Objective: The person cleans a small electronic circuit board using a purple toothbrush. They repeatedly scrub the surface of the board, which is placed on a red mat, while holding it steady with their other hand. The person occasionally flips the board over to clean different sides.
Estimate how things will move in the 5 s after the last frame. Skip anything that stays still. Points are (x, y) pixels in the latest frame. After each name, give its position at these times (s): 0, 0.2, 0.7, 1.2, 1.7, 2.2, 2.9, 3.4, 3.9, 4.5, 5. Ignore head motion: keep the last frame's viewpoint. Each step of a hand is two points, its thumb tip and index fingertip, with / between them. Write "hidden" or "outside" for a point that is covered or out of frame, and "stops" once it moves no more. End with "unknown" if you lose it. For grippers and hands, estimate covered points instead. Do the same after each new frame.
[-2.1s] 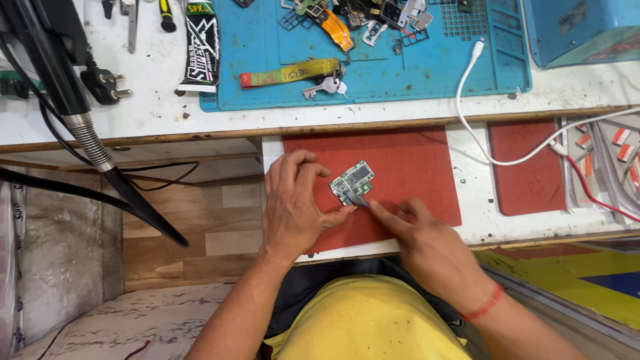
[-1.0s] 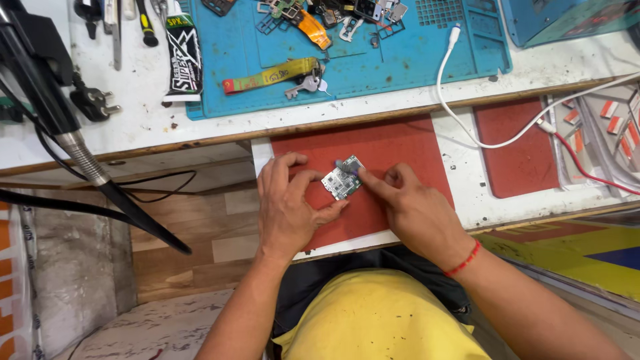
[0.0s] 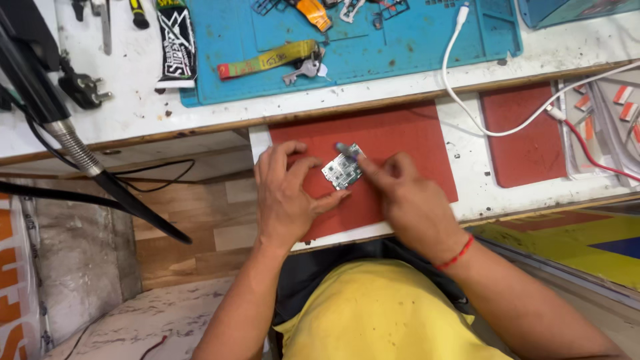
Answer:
purple toothbrush: (354, 157) (361, 157) (350, 179) (352, 178) (348, 179) (361, 170) (344, 175) (349, 162) (353, 160) (350, 176) (356, 167)
right hand: (393, 203)/(361, 172) (395, 193)/(363, 161) (390, 205)/(357, 173) (389, 202)/(360, 176) (391, 201)/(358, 170) (396, 192)/(365, 161) (387, 195)/(354, 166) (384, 182)/(356, 154) (384, 192)/(356, 162) (393, 204)/(358, 172) (391, 187)/(363, 158)

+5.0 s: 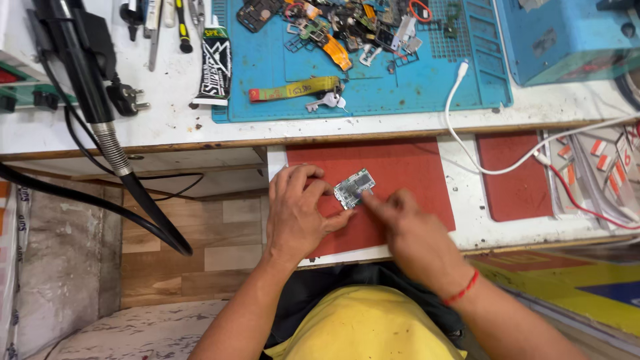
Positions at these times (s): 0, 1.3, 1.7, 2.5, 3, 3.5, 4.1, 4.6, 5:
purple toothbrush: (360, 195) (381, 189) (379, 189) (361, 197) (358, 197) (345, 191) (363, 192) (374, 172) (366, 185)
left hand: (346, 214)/(329, 193) (346, 212)/(332, 186) (344, 212)/(332, 189) (346, 209)/(330, 185) (344, 209)/(330, 185) (343, 212)/(328, 175) (347, 212)/(331, 182) stops
right hand: (392, 216)/(367, 187) (404, 218)/(386, 186) (399, 213)/(381, 182) (399, 220)/(373, 187) (389, 215)/(365, 187) (381, 224)/(351, 193) (399, 228)/(364, 197) (398, 208)/(375, 178) (398, 208)/(373, 177)

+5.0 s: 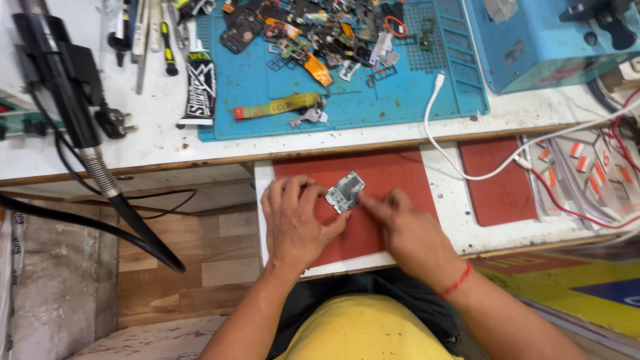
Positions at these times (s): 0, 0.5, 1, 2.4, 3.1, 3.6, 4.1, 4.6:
purple toothbrush: (355, 197) (361, 187) (360, 188) (357, 196) (364, 199) (346, 194) (355, 204) (353, 213)
left hand: (345, 217)/(323, 195) (347, 216)/(322, 196) (345, 218)/(323, 198) (347, 217)/(324, 197) (348, 220)/(321, 186) (347, 217)/(316, 178) (348, 221)/(325, 196) (349, 222)/(328, 193)
right hand: (387, 218)/(361, 189) (390, 217)/(366, 186) (386, 217)/(363, 186) (387, 225)/(361, 193) (401, 229)/(371, 198) (387, 233)/(355, 202) stops

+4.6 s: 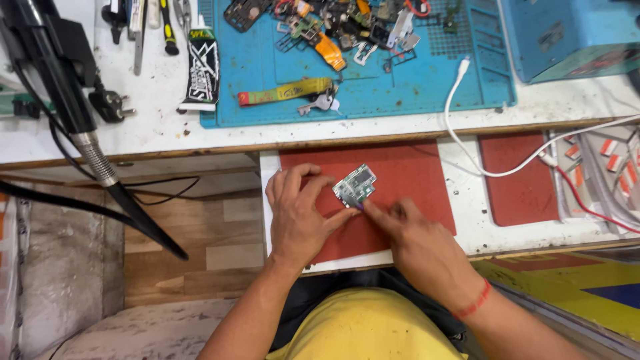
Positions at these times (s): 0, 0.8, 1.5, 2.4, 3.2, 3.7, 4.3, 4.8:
purple toothbrush: (359, 205) (373, 184) (372, 188) (367, 184) (371, 172) (368, 176) (353, 190) (356, 201)
right hand: (398, 228)/(363, 194) (404, 207)/(378, 178) (405, 224)/(378, 193) (393, 208)/(374, 177) (399, 211)/(371, 181) (399, 210)/(371, 180) (389, 213)/(359, 185) (401, 229)/(364, 196)

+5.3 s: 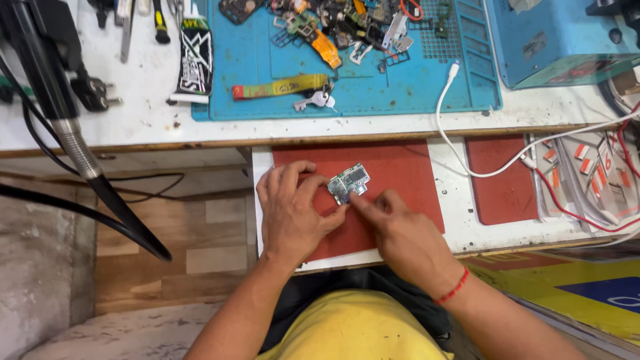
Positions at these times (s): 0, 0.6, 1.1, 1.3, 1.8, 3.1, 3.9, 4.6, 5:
purple toothbrush: (348, 198) (361, 186) (346, 208) (355, 227) (327, 209) (305, 193) (324, 205) (331, 211) (310, 191)
small green circuit board: (348, 184) (352, 182) (361, 177) (361, 177) (353, 178) (346, 182) stops
left hand: (341, 211)/(326, 185) (341, 205)/(327, 181) (341, 212)/(355, 225) (343, 237)/(349, 242) (315, 236)/(322, 214) (296, 222)/(297, 199) (302, 233)/(315, 206) (313, 237)/(323, 213) (301, 225)/(309, 201)
right hand: (385, 219)/(357, 189) (380, 214)/(366, 186) (382, 214)/(385, 168) (380, 222)/(369, 205) (361, 188)/(359, 153) (365, 191)/(358, 163) (359, 193)/(357, 162) (365, 181)/(360, 159) (364, 183)/(361, 161)

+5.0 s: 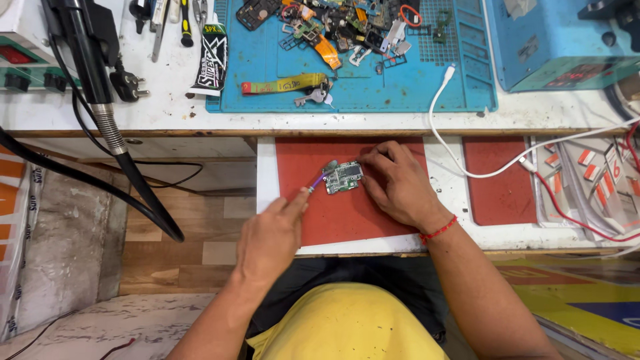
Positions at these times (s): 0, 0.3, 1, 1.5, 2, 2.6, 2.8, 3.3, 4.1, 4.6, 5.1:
purple toothbrush: (312, 187) (317, 201) (328, 205) (331, 207) (331, 207) (309, 188) (315, 196) (306, 189) (314, 204) (322, 205) (306, 191)
left hand: (302, 218)/(311, 197) (305, 223)/(309, 205) (312, 229)/(322, 209) (311, 234)/(322, 212) (318, 230)/(324, 210) (299, 215)/(301, 196) (298, 220)/(306, 199) (294, 216)/(298, 195) (300, 226)/(309, 208) (301, 223)/(316, 209) (291, 215)/(300, 201)

